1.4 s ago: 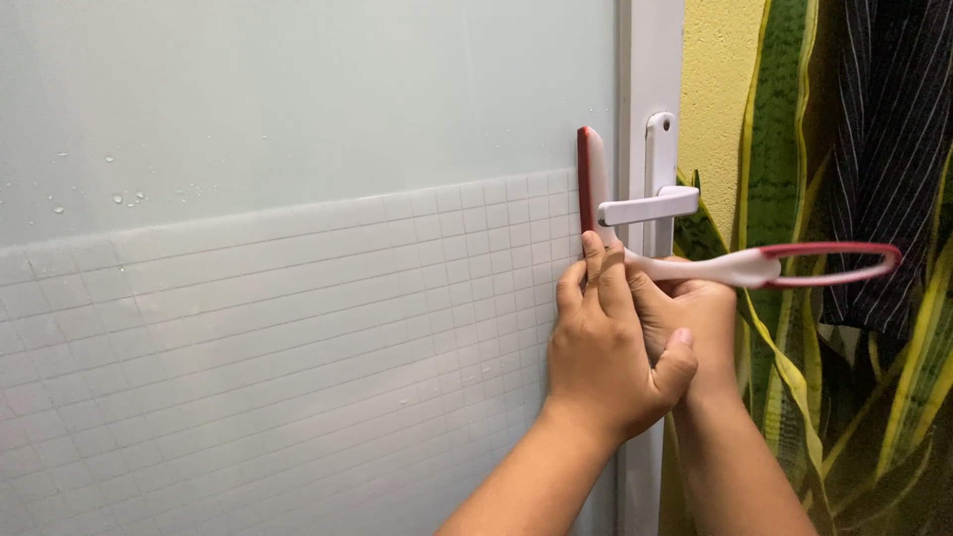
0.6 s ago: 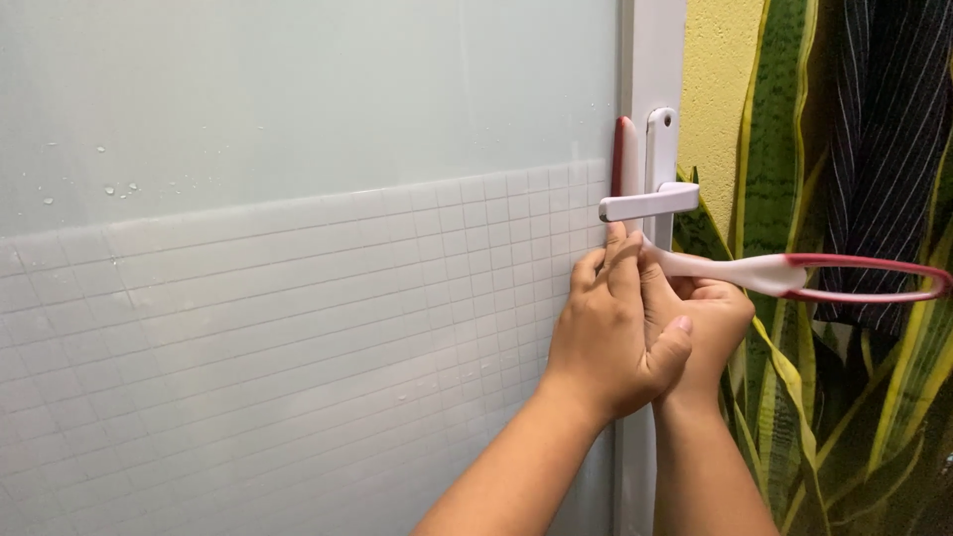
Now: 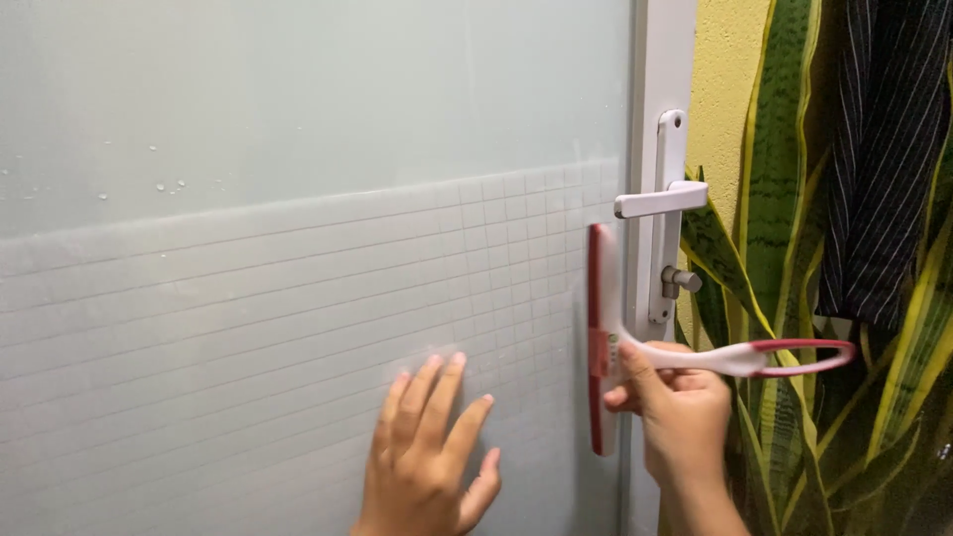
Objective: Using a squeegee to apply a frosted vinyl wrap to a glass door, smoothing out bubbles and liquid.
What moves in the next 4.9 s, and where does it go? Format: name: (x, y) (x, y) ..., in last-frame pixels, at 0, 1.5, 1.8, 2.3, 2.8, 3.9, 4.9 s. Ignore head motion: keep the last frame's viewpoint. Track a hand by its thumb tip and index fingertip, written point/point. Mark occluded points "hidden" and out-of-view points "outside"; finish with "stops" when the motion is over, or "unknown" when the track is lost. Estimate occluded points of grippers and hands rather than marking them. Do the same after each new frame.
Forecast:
red and white squeegee: (622, 347) (615, 384) (577, 391) (628, 380) (582, 420) (237, 448) (212, 371)
left hand: (498, 450)/(491, 406) (457, 450)/(450, 393) (454, 457)/(445, 400) (446, 480)/(441, 418) outside (161, 533)/(199, 469) (172, 398)/(141, 415)
right hand: (623, 350)/(624, 346) (619, 389)/(636, 395) (587, 395)/(609, 398) (632, 379)/(649, 386) (577, 412)/(604, 414) outside/(289, 402) (365, 406)/(324, 333)

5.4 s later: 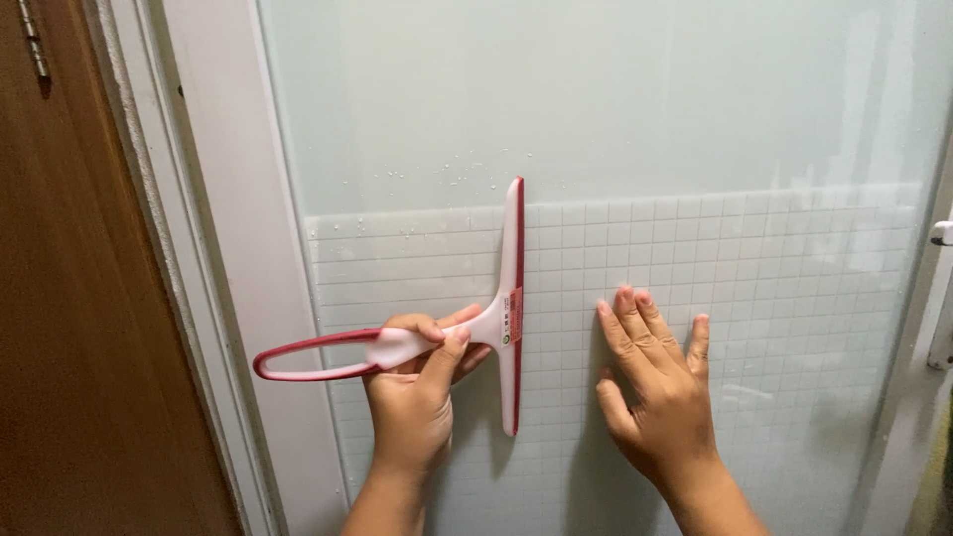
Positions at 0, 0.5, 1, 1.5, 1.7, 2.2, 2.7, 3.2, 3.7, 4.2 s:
red and white squeegee: (493, 323) (422, 325) (320, 329) (288, 346) (334, 345) (283, 304) (284, 321) (320, 340) (285, 352) (556, 426)
left hand: (458, 334)/(441, 337) (380, 337)/(360, 341) (274, 349)/(249, 357) (266, 369)/(248, 379) (297, 367)/(280, 378) (243, 316)/(223, 323) (253, 340)/(230, 348) (278, 359)/(259, 363) (247, 372)/(227, 381) (549, 467)/(550, 482)
right hand: (617, 377)/(601, 310) (616, 378)/(601, 311) (611, 379)/(602, 312) (610, 380)/(602, 313) (611, 381)/(601, 314) (611, 381)/(602, 315) (606, 381)/(602, 315) (602, 382)/(601, 315) (602, 385)/(599, 316) (553, 482)/(565, 414)

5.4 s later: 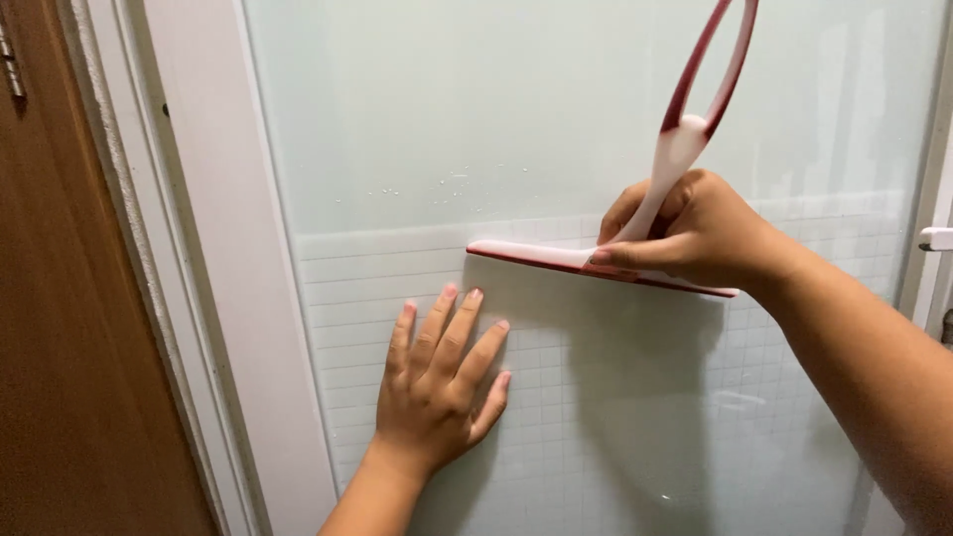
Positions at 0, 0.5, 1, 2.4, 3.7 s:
red and white squeegee: (622, 247) (673, 209) (544, 277) (523, 233) (538, 244)
left hand: (505, 367)/(503, 328) (504, 368)/(503, 327) (495, 368)/(487, 345) (502, 375)/(493, 335) (487, 333)/(480, 302)
right hand: (597, 261)/(610, 261) (655, 188)/(671, 193) (517, 286)/(530, 287) (496, 240)/(514, 242) (531, 233)/(547, 231)

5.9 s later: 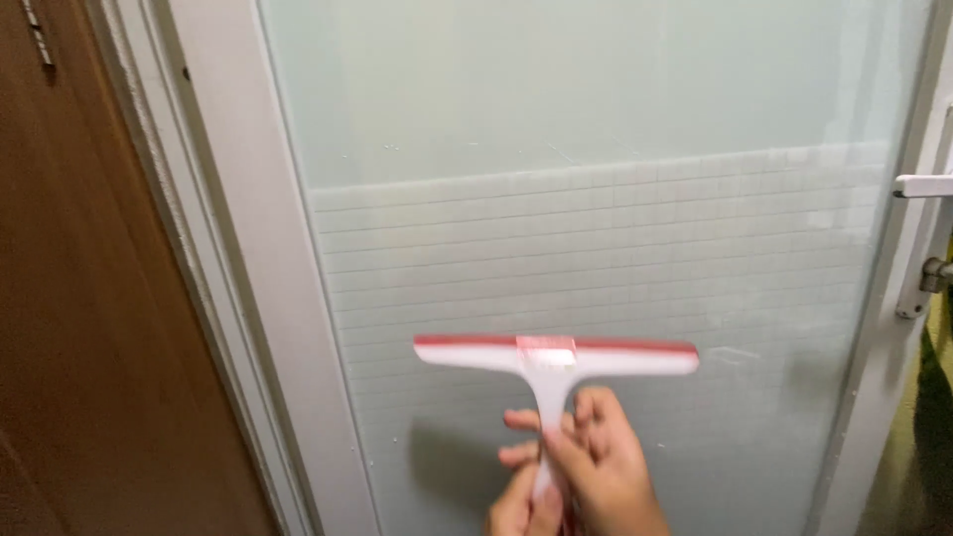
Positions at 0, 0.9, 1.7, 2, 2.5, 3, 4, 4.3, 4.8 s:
red and white squeegee: (549, 377) (488, 210) (489, 222) (495, 253) (504, 303) (508, 369) (512, 490) (513, 499) outside
left hand: (546, 470)/(557, 436) (498, 292)/(511, 323) (500, 305)/(511, 342) (507, 334)/(517, 369) (513, 381)/(521, 413) (514, 446)/(522, 478) outside outside outside
right hand: (551, 428)/(571, 425) (483, 224)/(478, 260) (487, 234)/(479, 282) (494, 264)/(484, 312) (501, 313)/(492, 361) (505, 381)/(494, 426) (508, 503)/outside (509, 516)/outside outside

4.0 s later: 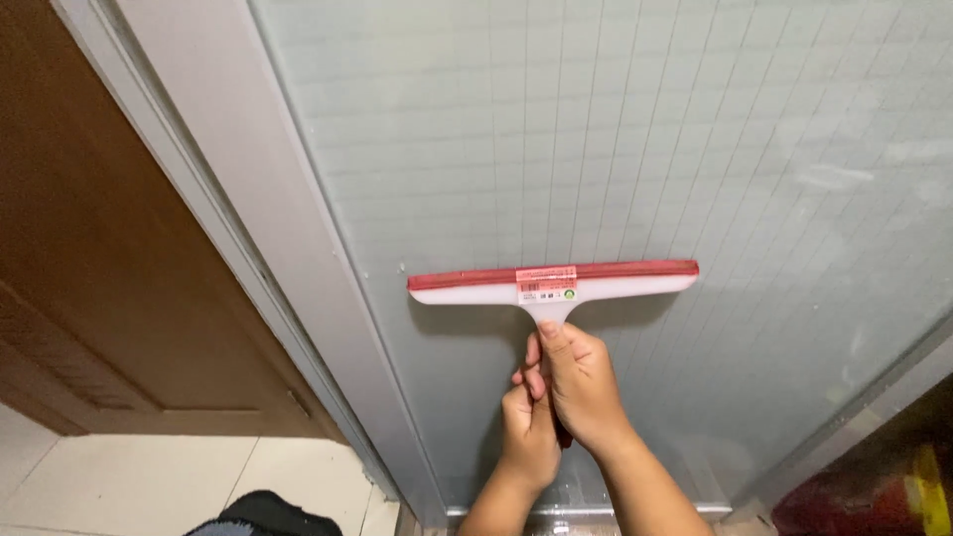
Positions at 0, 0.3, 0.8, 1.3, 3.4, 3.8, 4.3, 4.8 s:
red and white squeegee: (548, 307) (548, 316) (547, 395) (547, 430) (597, 298) outside outside outside
left hand: (542, 378)/(549, 404) (542, 388)/(546, 414) (535, 445)/(559, 449) (533, 474)/(553, 494) (608, 341)/(613, 314) outside outside/(910, 5) (795, 1)/(842, 94)
right hand: (546, 320)/(534, 362) (545, 333)/(533, 375) (544, 407)/(534, 441) (545, 438)/(538, 474) (600, 334)/(583, 368) outside outside outside/(781, 26)

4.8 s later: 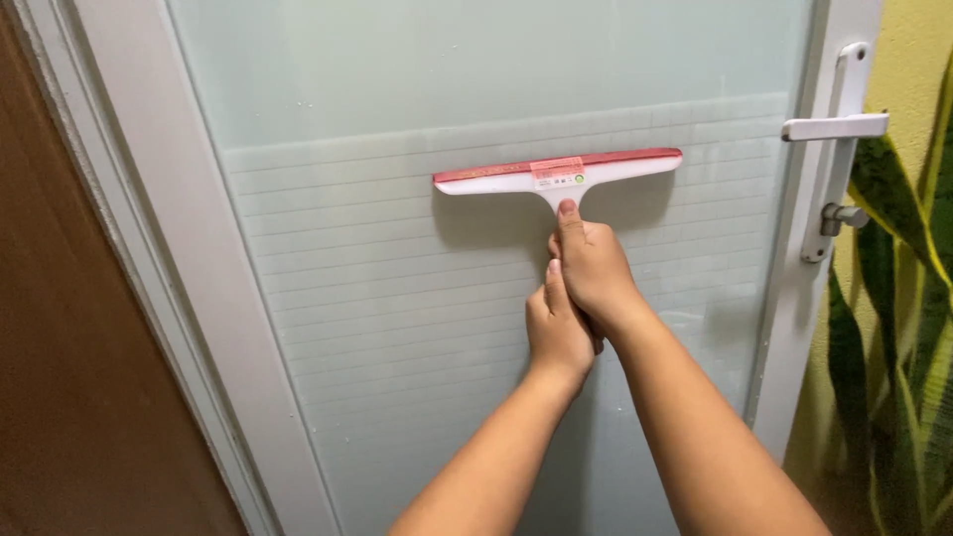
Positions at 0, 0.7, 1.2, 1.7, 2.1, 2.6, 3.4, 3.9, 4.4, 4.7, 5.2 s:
red and white squeegee: (561, 191) (565, 241) (570, 290) (575, 329) (579, 349) (583, 401) (591, 461) (598, 512) outside outside outside
left hand: (550, 263)/(591, 306) (554, 309)/(599, 350) (558, 357)/(600, 391) (564, 399)/(601, 435) (565, 420)/(605, 445) (569, 467)/(607, 486) (575, 526)/(605, 526) outside outside outside outside
right hand: (565, 206)/(556, 268) (570, 254)/(563, 315) (574, 298)/(579, 357) (578, 339)/(586, 394) (581, 361)/(585, 418) (586, 409)/(587, 463) (591, 472)/(590, 522) (598, 521)/outside outside outside outside

